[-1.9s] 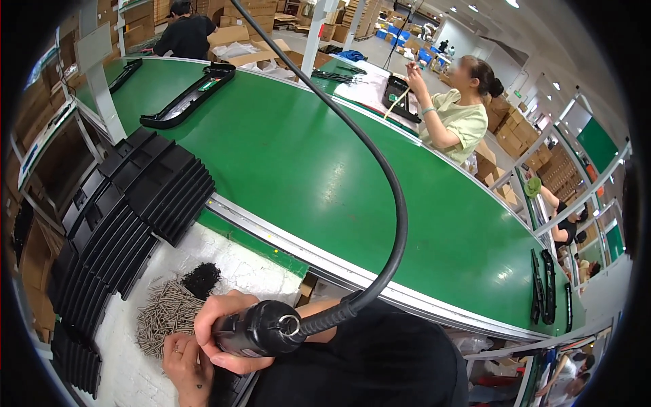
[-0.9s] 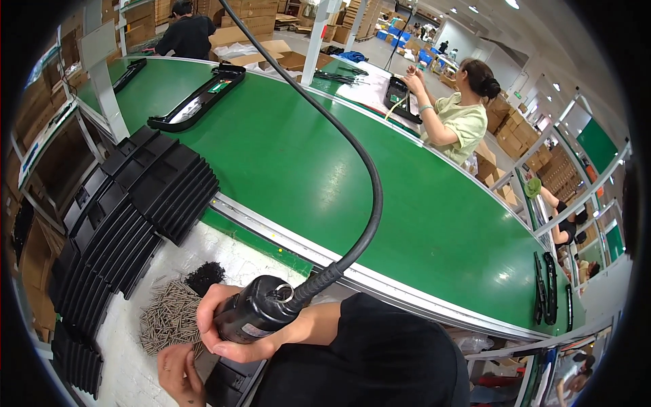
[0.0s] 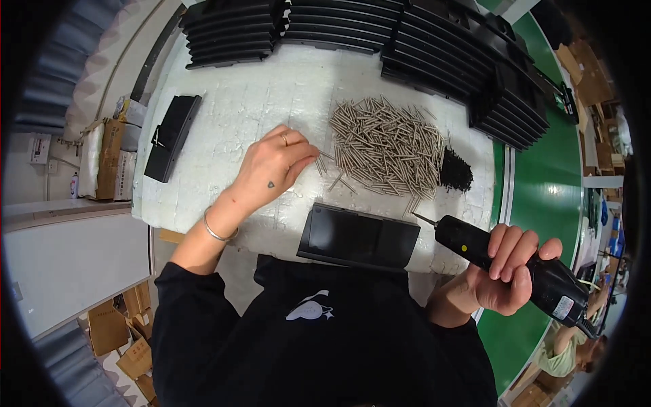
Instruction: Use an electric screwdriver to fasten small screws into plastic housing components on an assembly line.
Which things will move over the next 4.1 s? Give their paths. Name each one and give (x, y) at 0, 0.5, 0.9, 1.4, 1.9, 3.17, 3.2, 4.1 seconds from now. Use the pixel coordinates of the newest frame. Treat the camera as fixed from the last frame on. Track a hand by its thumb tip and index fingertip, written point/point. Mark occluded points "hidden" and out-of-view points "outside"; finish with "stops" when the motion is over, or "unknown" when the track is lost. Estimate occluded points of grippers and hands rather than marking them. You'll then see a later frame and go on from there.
black electric screwdriver: (514, 268) (507, 268) (468, 263) (456, 264) (432, 273) (534, 231) (536, 235) (538, 281)
small metal spring: (318, 163) (337, 194) (354, 223) (357, 221) (363, 227) hidden hidden hidden
left hand: (310, 160)/(313, 153) (312, 158)/(307, 155) (344, 226)/(349, 218) (346, 230)/(351, 220) (354, 239)/(357, 232) (385, 224)/(390, 214) (392, 219)/(397, 210) (453, 226)/(456, 211)
right hand: (522, 273)/(547, 248) (516, 278)/(539, 253) (468, 292)/(509, 260) (432, 283)/(478, 256) (387, 288)/(431, 264) (530, 208)/(545, 196) (535, 217)/(551, 203) (545, 301)/(570, 286)

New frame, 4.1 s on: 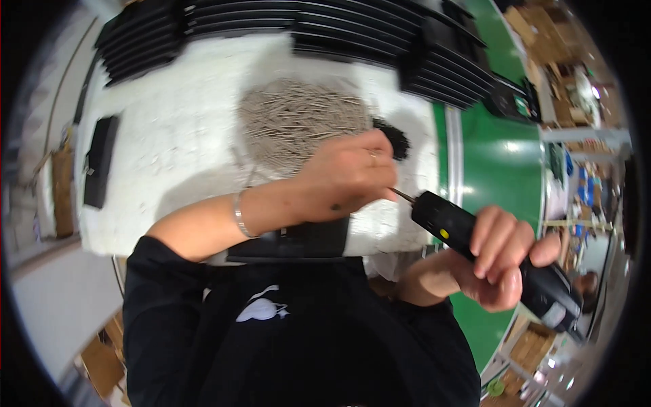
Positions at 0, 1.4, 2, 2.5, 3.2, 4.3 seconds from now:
black electric screwdriver: (498, 254) (396, 269) (378, 265) (334, 266) (492, 215) (467, 255)
black plastic housing panel: (290, 239) (290, 239) (290, 239) (290, 239) (291, 232) (278, 231)
left hand: (389, 199)/(388, 184) (285, 224)/(291, 214) (289, 224)/(291, 215) (294, 230)/(295, 220) (290, 260)/(303, 226) (275, 265)/(292, 203)
right hand: (512, 278)/(543, 255) (366, 292)/(427, 265) (341, 283)/(386, 263) (290, 299)/(329, 265) (501, 206)/(525, 178) (477, 271)/(508, 238)

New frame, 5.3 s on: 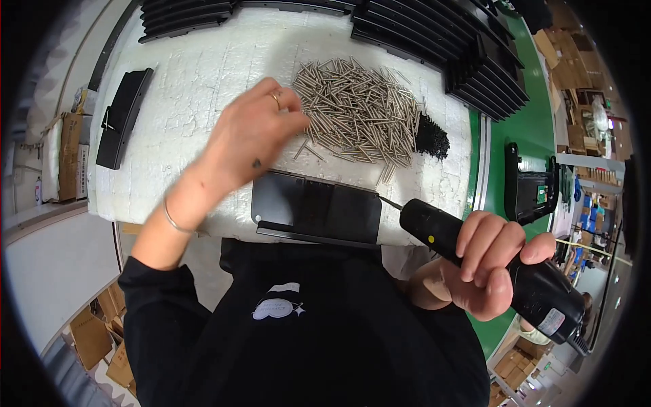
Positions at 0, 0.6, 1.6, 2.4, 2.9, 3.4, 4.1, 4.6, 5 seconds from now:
black electric screwdriver: (493, 263) (445, 246) (392, 240) (519, 188) (525, 197) (544, 217) (532, 238) (510, 231) (502, 241)
small metal spring: hidden (305, 186) (305, 189) (318, 199) stops
left hand: (297, 134)/(304, 127) (294, 197)/(299, 190) (299, 204)/(301, 194) (301, 245)/(323, 196) (367, 213)/(382, 178) (428, 155)/(434, 148) (424, 175)/(439, 158) (290, 161)/(288, 160) (310, 179)/(313, 173)
right hand: (494, 278)/(533, 250) (417, 268)/(480, 235) (331, 244)/(374, 241) (509, 162)/(526, 152) (524, 181)/(540, 168) (543, 213)/(561, 199) (542, 255)/(566, 232) (524, 240)/(549, 216) (515, 259)/(545, 232)

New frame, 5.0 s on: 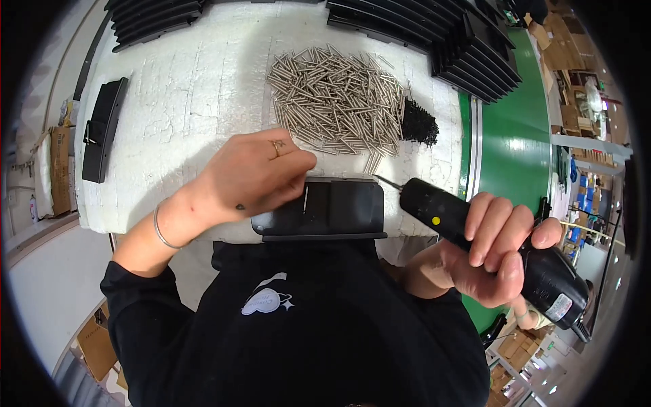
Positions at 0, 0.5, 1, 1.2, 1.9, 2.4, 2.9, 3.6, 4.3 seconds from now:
black electric screwdriver: (496, 244) (450, 254) (432, 257) (413, 260) (478, 243) (512, 209) (506, 205) (511, 250) (509, 199)
black plastic housing panel: (319, 209) (319, 209) (319, 209) (319, 209) (319, 208) (76, 132) (95, 131) stops
black plastic housing panel: hidden hidden hidden hidden hidden outside outside outside (314, 218)
small metal spring: (305, 197) hidden hidden hidden hidden (89, 147) hidden hidden (82, 147)
small metal spring: hidden (319, 186) (323, 188) (323, 188) (173, 147) (93, 129) hidden hidden (85, 135)
left hand: (293, 176)/(295, 170) (305, 198)/(309, 189) (309, 197)/(310, 191) (308, 198)/(310, 193) (322, 215)/(329, 186) (63, 150)/(91, 115) (120, 143)/(91, 114) (158, 1)/outside (300, 241)/(314, 177)
right hand: (509, 265)/(543, 237) (422, 270)/(483, 241) (389, 262)/(442, 243) (363, 263)/(407, 258) (491, 272)/(542, 228) (529, 202)/(541, 183) (518, 199)/(531, 178) (515, 236)/(533, 220) (507, 178)/(526, 163)

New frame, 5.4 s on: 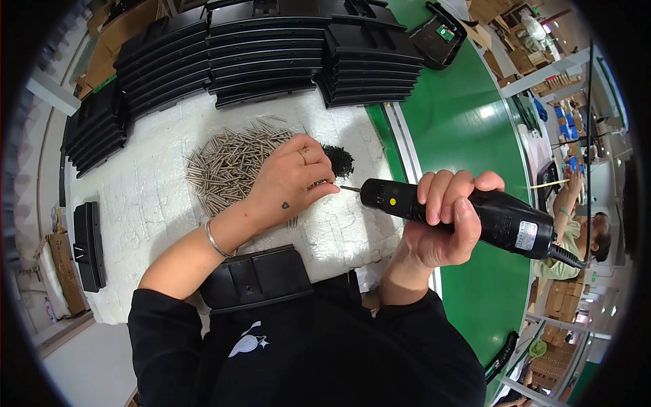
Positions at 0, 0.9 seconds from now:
black electric screwdriver: (460, 212) (388, 256)
left hand: (333, 192)/(329, 179) (294, 223)/(284, 207)
right hand: (465, 205)/(482, 175) (398, 263)/(431, 220)

